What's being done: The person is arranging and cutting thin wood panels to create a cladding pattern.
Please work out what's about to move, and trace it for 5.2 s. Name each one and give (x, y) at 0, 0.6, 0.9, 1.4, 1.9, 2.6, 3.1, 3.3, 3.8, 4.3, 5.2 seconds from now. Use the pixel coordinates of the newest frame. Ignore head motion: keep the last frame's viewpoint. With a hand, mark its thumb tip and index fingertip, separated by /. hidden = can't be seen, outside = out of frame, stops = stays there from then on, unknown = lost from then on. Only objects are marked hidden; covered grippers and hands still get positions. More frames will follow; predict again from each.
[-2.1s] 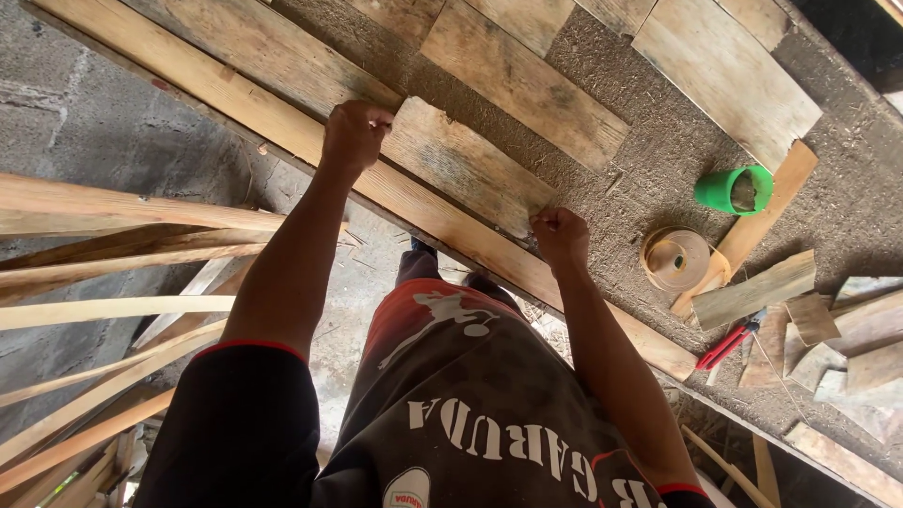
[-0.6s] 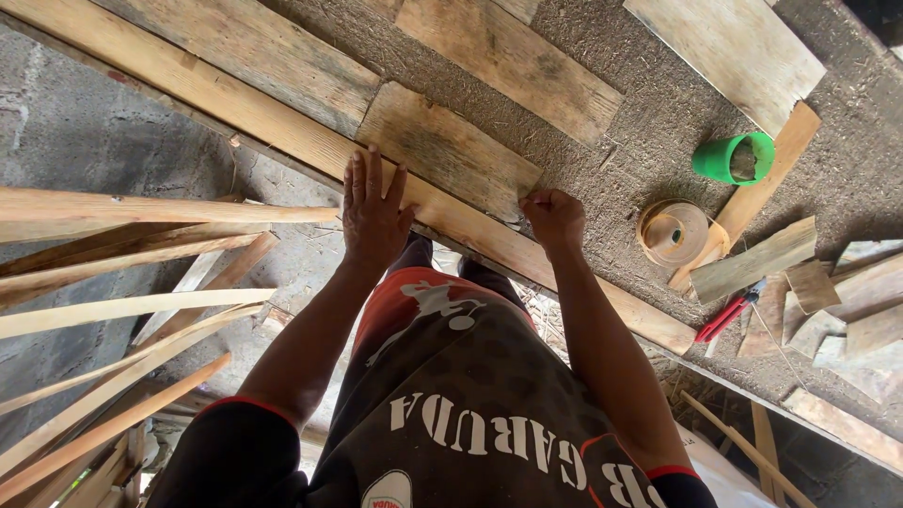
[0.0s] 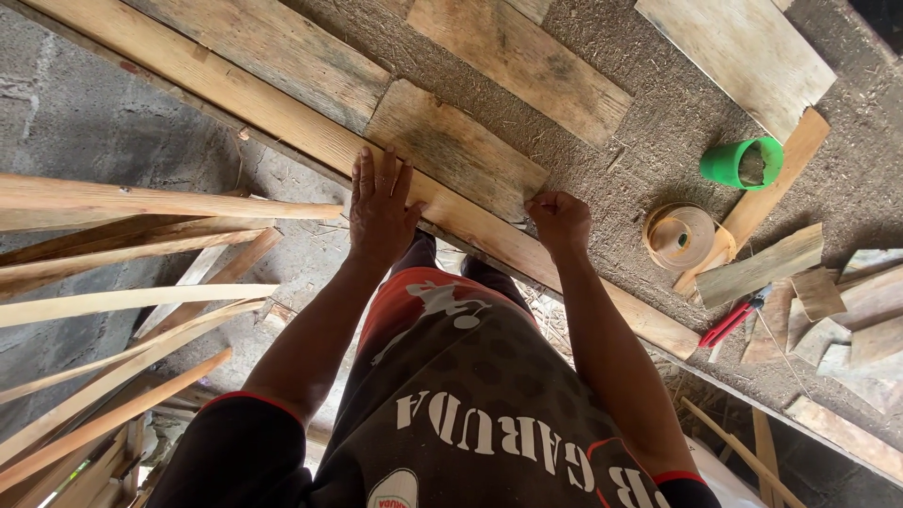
short weathered wood panel: (456, 151) (459, 153) (458, 152) (460, 151) (460, 148) (490, 154) (503, 156) stops
left hand: (425, 203)/(406, 158) (428, 203)/(407, 159) (428, 201)/(407, 159) (428, 202)/(411, 157) (428, 199)/(410, 155) (429, 198)/(414, 152) (434, 193)/(418, 149) (434, 192)/(420, 147) (429, 192)/(413, 145) stops
right hand: (528, 205)/(535, 205) (532, 203)/(538, 203) (532, 203)/(537, 203) (535, 201)/(540, 203) (543, 186)/(540, 194) (558, 196)/(558, 203) (597, 227)/(594, 219) (623, 262)/(626, 252) (730, 331)/(740, 329) (721, 307)/(734, 310) (734, 331)/(759, 329)

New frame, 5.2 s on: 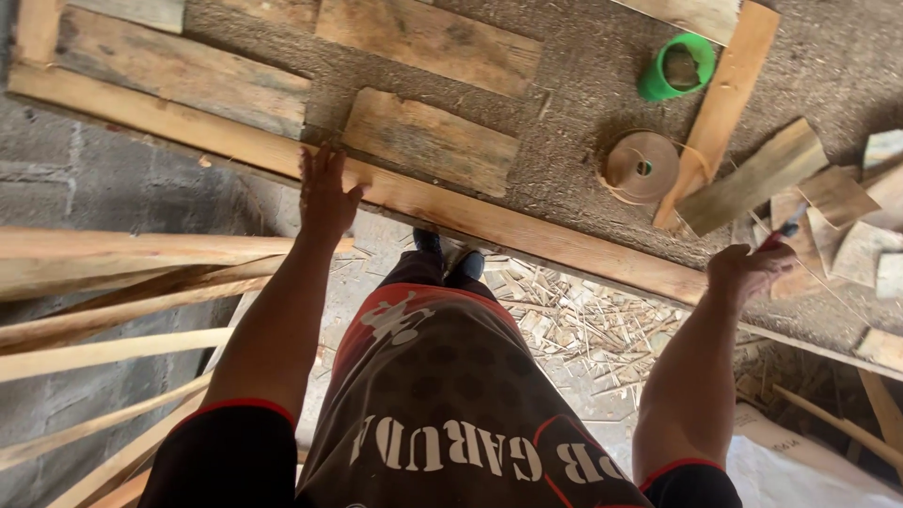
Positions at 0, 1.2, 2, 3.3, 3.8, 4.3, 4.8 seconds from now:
red utility knife: (770, 243) (686, 251) (350, 199) (320, 177) stops
narrow greenish-grey wood strip: (752, 178) (713, 183) (304, 141) (271, 117) stops
left hand: (367, 187)/(340, 149) (349, 184)/(310, 139) (219, 101)/(217, 79) (242, 118)/(227, 59) (243, 117)/(230, 62) (242, 117)/(235, 68) (242, 119)/(238, 68)
right hand: (745, 257)/(772, 248) (655, 228)/(661, 223) (297, 201)/(306, 194) (266, 172)/(275, 169) stops

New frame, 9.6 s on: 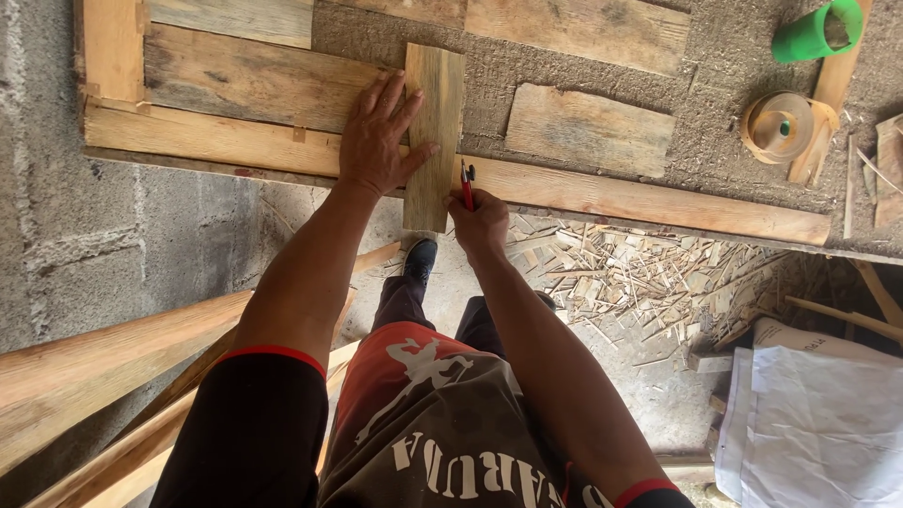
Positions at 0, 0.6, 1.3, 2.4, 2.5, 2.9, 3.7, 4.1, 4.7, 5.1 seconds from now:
red utility knife: (467, 192) (475, 192) (469, 198) (496, 194) (493, 183) (486, 130) (473, 122) (468, 156) (468, 194) (476, 191)
left hand: (440, 144)/(417, 89) (445, 150)/(418, 85) (450, 153)/(423, 85) (450, 154)/(437, 84) (448, 145)/(451, 82) (446, 141)/(454, 96) (447, 130)/(458, 90) (456, 108)/(453, 95) (465, 103)/(452, 100) (457, 112)/(456, 100)
right hand: (447, 199)/(451, 198) (455, 196)/(459, 198) (446, 208)/(454, 201) (496, 188)/(480, 196) (490, 182)/(486, 188) (484, 145)/(492, 113) (475, 127)/(473, 114) (476, 176)/(472, 140) (471, 216)/(474, 177) (481, 202)/(479, 176)

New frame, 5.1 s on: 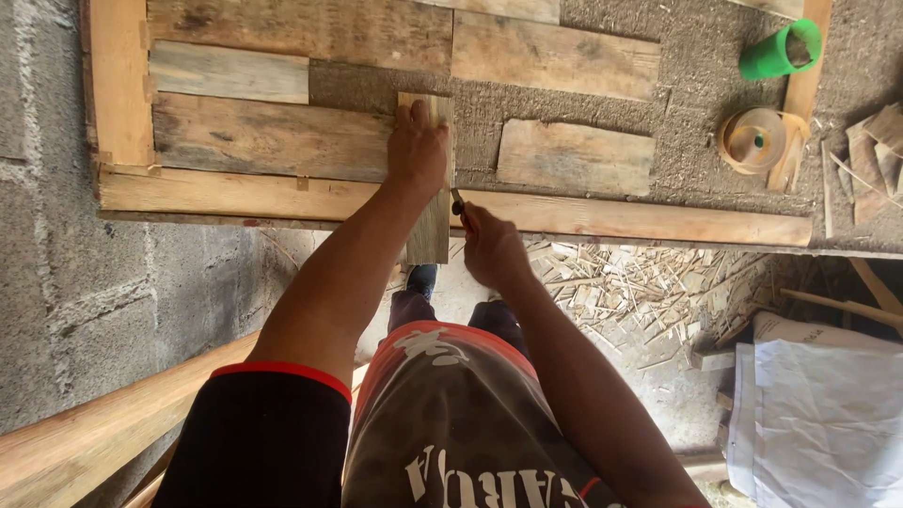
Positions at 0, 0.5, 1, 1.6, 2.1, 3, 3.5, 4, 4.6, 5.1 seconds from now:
red utility knife: (464, 217) (460, 150) (454, 167) (460, 222) (464, 146) (457, 212) (467, 168) (456, 157) (461, 214) (483, 202)
left hand: (438, 143)/(437, 131) (432, 156)/(440, 128) (435, 139)/(435, 129) (444, 134)/(437, 130) (438, 146)/(441, 127) (449, 131)/(430, 134) (432, 164)/(437, 132) (428, 172)/(439, 127) (440, 153)/(441, 131) (428, 169)/(442, 131)
right hand: (470, 228)/(466, 203) (463, 157)/(459, 135) (463, 182)/(450, 153) (467, 236)/(462, 212) (468, 155)/(462, 135) (465, 233)/(457, 197) (472, 175)/(464, 152) (463, 162)/(455, 143) (468, 229)/(459, 201) (486, 213)/(478, 188)

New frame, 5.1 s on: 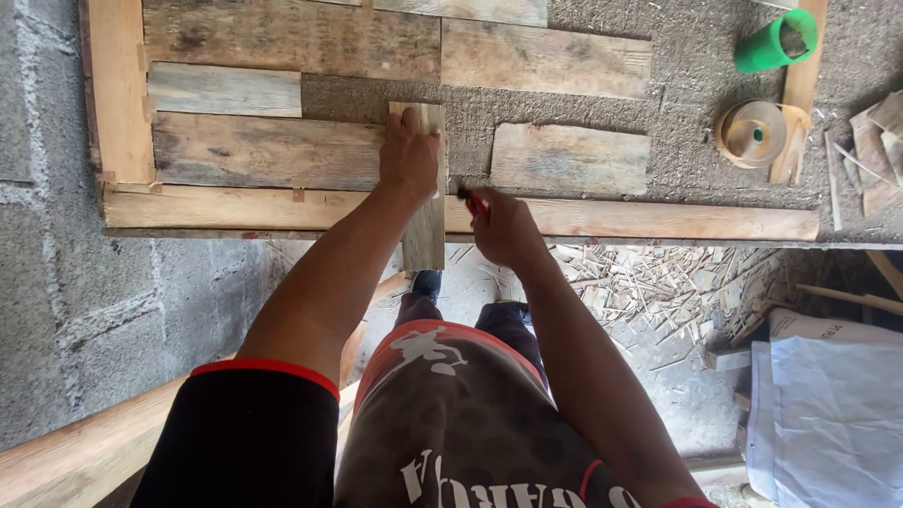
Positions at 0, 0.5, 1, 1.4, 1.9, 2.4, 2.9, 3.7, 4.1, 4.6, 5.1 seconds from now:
red utility knife: (474, 203) (446, 152) (443, 156) (439, 200) (453, 207) (450, 223) (456, 237) (811, 223) (829, 185) stops
narrow greenish-grey wood strip: (420, 185) (416, 183) (414, 181) (413, 183) (416, 184) (417, 188) (425, 188) (857, 163) (844, 130) (835, 127) (835, 127)
left hand: (420, 172)/(433, 133) (424, 172)/(432, 138) (418, 169)/(428, 128) (430, 140)/(421, 138) (420, 170)/(425, 129) (421, 184)/(431, 132) (434, 194)/(433, 126) (492, 207)/(440, 169) (485, 195)/(430, 165) (472, 195)/(422, 167) (453, 201)/(428, 174)
right hand: (477, 214)/(468, 189) (451, 156)/(446, 139) (446, 161)/(443, 150) (447, 221)/(440, 189) (464, 225)/(450, 204) (454, 237)/(457, 205) (442, 255)/(465, 233) (776, 220)/(803, 223) (798, 187)/(826, 189) (834, 174)/(869, 171) (530, 181)/(512, 167)

